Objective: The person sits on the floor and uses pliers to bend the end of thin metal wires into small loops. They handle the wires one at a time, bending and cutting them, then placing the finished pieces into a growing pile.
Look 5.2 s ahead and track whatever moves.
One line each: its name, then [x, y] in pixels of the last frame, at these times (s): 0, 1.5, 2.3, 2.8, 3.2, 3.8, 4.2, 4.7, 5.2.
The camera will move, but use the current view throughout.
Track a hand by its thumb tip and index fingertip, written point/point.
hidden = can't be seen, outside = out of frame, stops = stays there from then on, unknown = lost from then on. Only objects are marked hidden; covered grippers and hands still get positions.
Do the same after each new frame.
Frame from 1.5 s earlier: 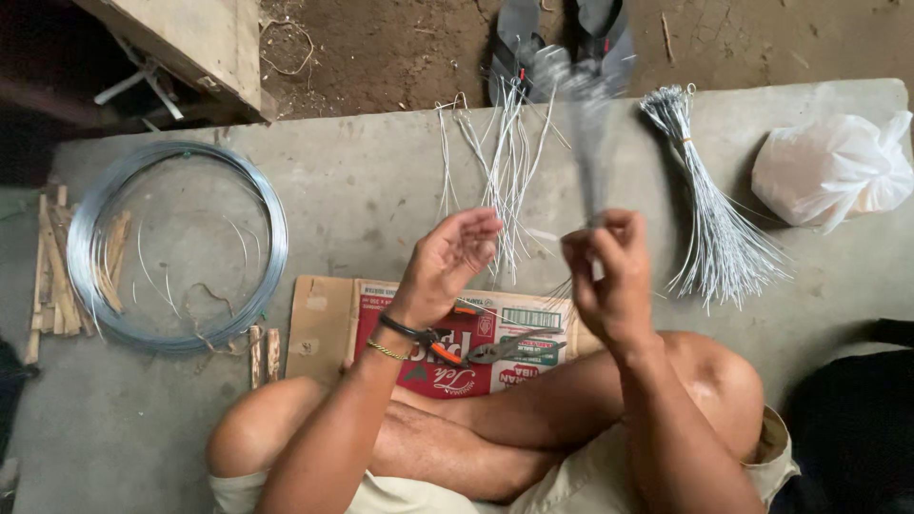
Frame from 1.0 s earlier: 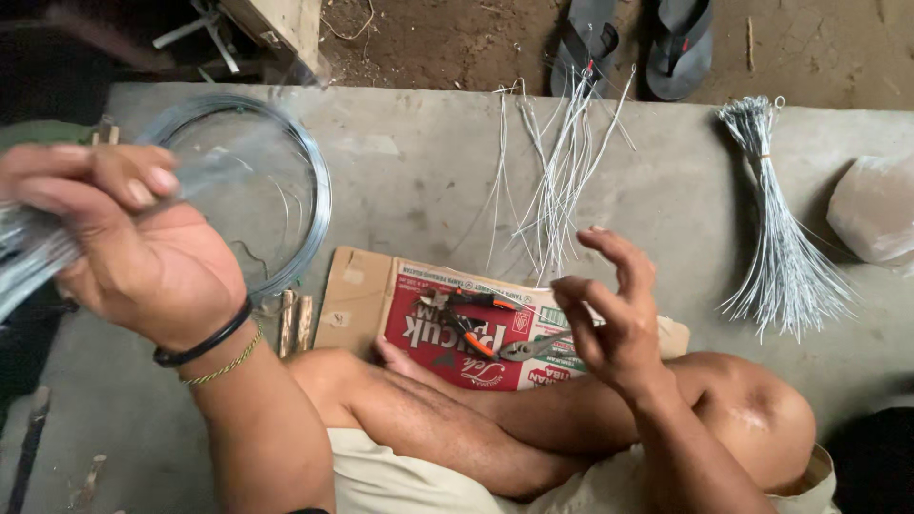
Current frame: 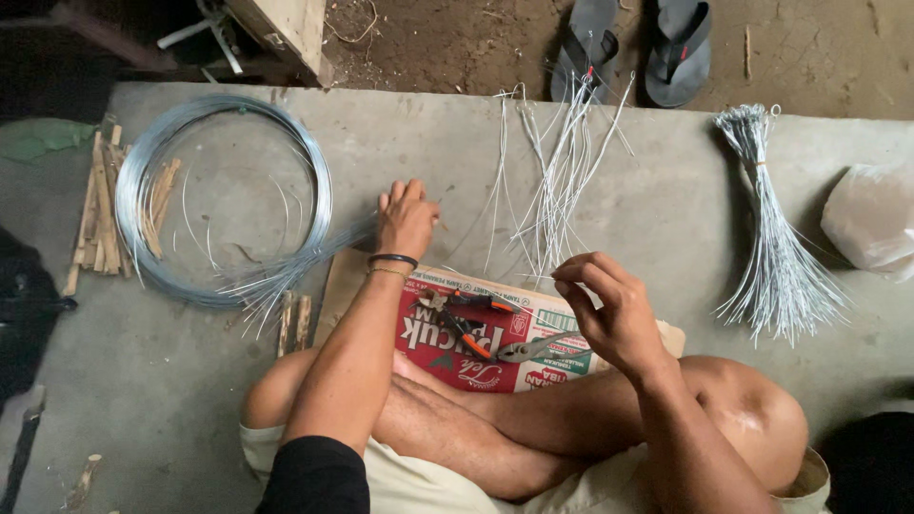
thick bundle of looped wires: [317, 254] [286, 306] stops
single thin metal wire: [550, 277] [548, 268] [559, 265] [551, 271] [549, 276] [535, 269] [533, 271] [565, 295] [548, 307]
left hand: [435, 217]/[436, 215] outside [523, 271]/[533, 251] [538, 283]/[542, 260] [540, 288]/[543, 270] [527, 275]/[517, 271] [528, 287]/[514, 282] [549, 337]/[553, 303] [545, 316]/[532, 298]
right hand: [563, 286]/[560, 277] [559, 279]/[555, 268] [597, 288]/[586, 266] [585, 291]/[567, 266] [582, 290]/[564, 269] [523, 304]/[536, 264] [536, 290]/[545, 275] [580, 304]/[582, 295] [560, 311]/[561, 299]

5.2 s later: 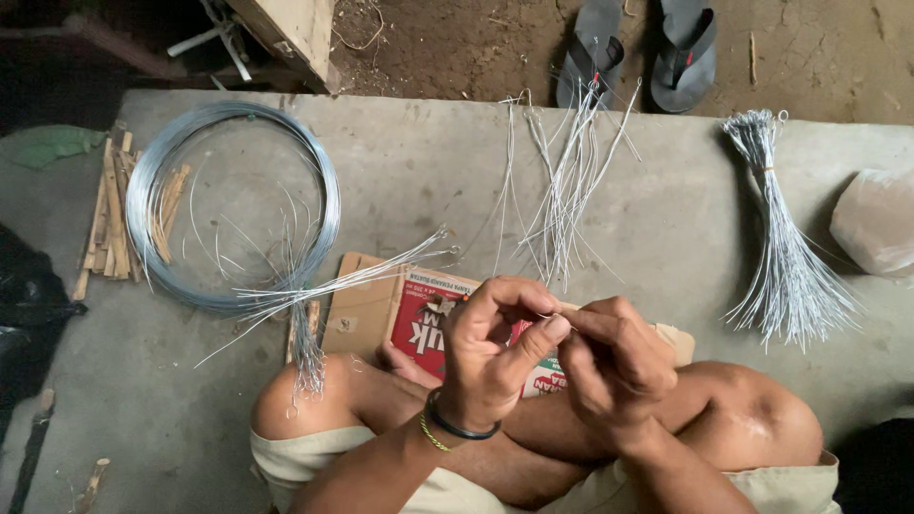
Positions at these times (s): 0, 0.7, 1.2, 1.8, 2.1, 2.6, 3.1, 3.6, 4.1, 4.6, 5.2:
single thin metal wire: [560, 316] [561, 315] [562, 343] [567, 334] [562, 331] [561, 322] [555, 348] [554, 327] [528, 301] [551, 319] [542, 312]
left hand: [557, 325]/[544, 306] [562, 333]/[564, 305] [566, 360]/[560, 333] [542, 346]/[554, 333] [552, 346]/[551, 327] [555, 318]/[537, 313] [553, 356]/[560, 336] [553, 320]/[541, 314] [524, 288]/[522, 296] [548, 330]/[541, 316] [542, 310]/[536, 313]
right hand: [572, 319]/[573, 308] [578, 329]/[577, 330] [577, 348]/[578, 347] [585, 338]/[589, 337] [580, 334]/[584, 337] [559, 325]/[558, 329] [578, 344]/[570, 342] [561, 329]/[561, 327] [531, 309]/[534, 303] [567, 320]/[574, 328] [552, 321]/[554, 318]

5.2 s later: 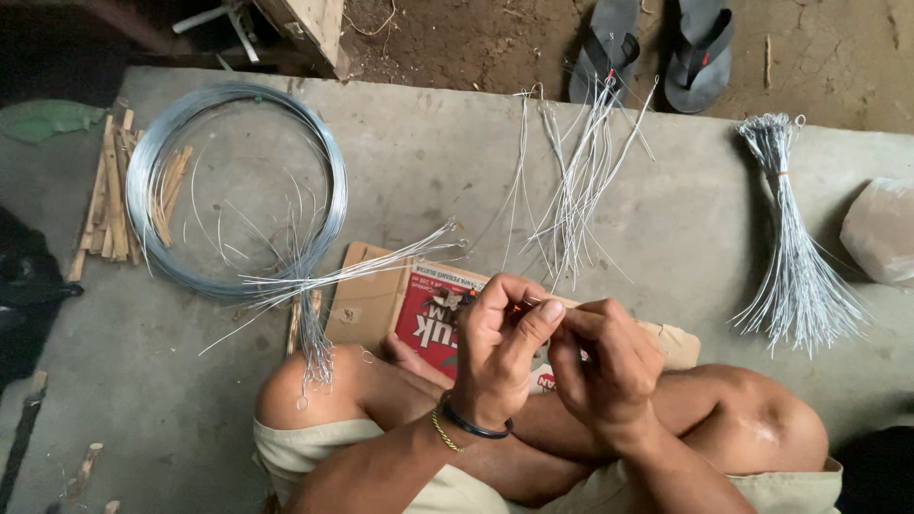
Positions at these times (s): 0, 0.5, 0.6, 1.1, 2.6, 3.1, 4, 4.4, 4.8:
single thin metal wire: [557, 307] [563, 304] [559, 304] [550, 302] [543, 258] [553, 268] [559, 282] [559, 284] [554, 276]
gray metal pliers: [543, 356] [543, 356] [543, 356] hidden [542, 334] [557, 303] stops
left hand: [558, 305]/[551, 308] [554, 310]/[544, 312] [550, 304]/[539, 311] [527, 293]/[531, 312] [522, 275]/[524, 279] [528, 280]/[532, 285] [537, 293]/[533, 298] stops
right hand: [567, 317]/[569, 313] [570, 310]/[569, 306] [567, 312]/[564, 307] [555, 321]/[544, 307] [541, 348]/[538, 341] [555, 326]/[544, 291] [548, 303]/[554, 278] stops

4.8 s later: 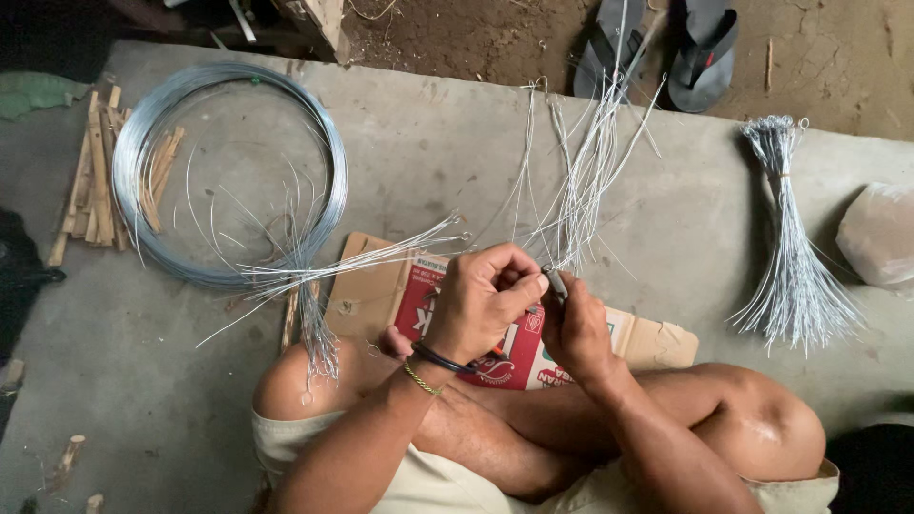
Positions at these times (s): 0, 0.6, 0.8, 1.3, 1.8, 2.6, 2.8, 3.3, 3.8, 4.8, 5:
single thin metal wire: [554, 266] [559, 259] [561, 258] [568, 272] [560, 262] [560, 262] [555, 262] [552, 258] [553, 253] [555, 246] [555, 245]
left hand: [543, 277]/[536, 283] [542, 282]/[534, 281] [538, 274]/[546, 292] [547, 288]/[547, 308] [543, 290]/[538, 282] [529, 270]/[540, 288] [536, 276]/[539, 289] [537, 272]/[526, 277] stops

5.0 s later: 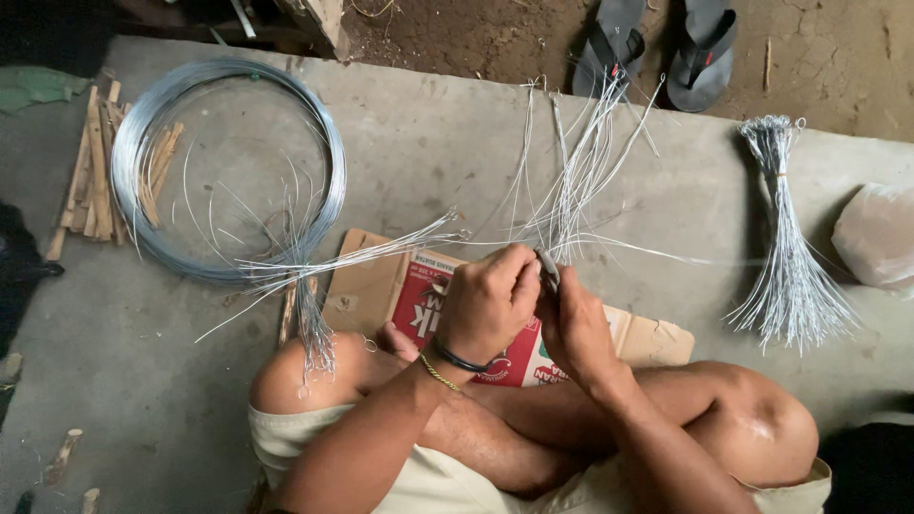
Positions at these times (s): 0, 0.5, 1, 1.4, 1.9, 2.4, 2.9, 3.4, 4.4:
single thin metal wire: [557, 243] [556, 242] [559, 246] [556, 242] [558, 240] [560, 237] [541, 225] [553, 276] [535, 277]
gray metal pliers: [550, 277] [546, 280] [552, 283] [550, 279] [555, 279] [553, 276] [532, 330] [532, 340] [532, 340]
left hand: [535, 264]/[528, 267] [532, 255]/[531, 258] [539, 256]/[535, 264] [539, 257]/[534, 264] [533, 272]/[539, 257] [537, 257]/[538, 248] [502, 237]/[508, 251] [541, 279]/[538, 278] [520, 255]/[527, 253]
right hand: [543, 294]/[550, 278] [534, 290]/[541, 284] [539, 291]/[544, 278] [544, 290]/[551, 279] [544, 291]/[557, 283] [542, 291]/[553, 288] [529, 322]/[528, 301] [566, 282]/[565, 266] [556, 295]/[548, 289]

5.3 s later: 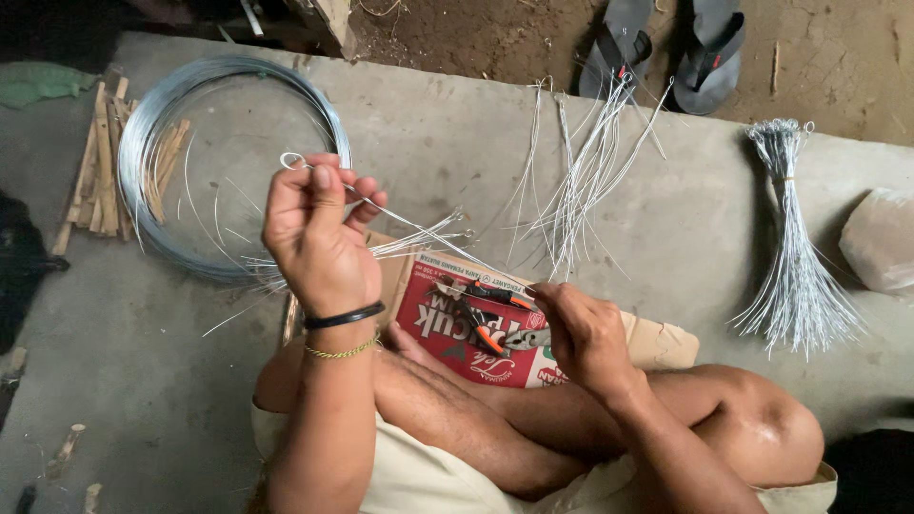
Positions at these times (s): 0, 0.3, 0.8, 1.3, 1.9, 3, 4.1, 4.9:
single thin metal wire: [417, 228] [394, 228] [518, 269] [538, 269] [493, 207] [511, 227] [518, 242] [489, 233]
orange and black wire cutters: [478, 311] [478, 311] [478, 311] [478, 311] [475, 309] [527, 273] [536, 278] [519, 300]
left hand: [323, 169]/[326, 169] [269, 167]/[275, 167] [490, 245]/[498, 225] [525, 277]/[525, 275] [478, 213]/[485, 207] [495, 230]/[505, 225] [508, 243]/[521, 238] [512, 262]/[518, 259]
right hand: [543, 302]/[538, 294] [548, 299]/[540, 292] [557, 284]/[546, 275] [549, 285]/[545, 276] [485, 343]/[491, 291] [509, 290]/[503, 271] [518, 287]/[525, 284] [506, 299]/[504, 290]

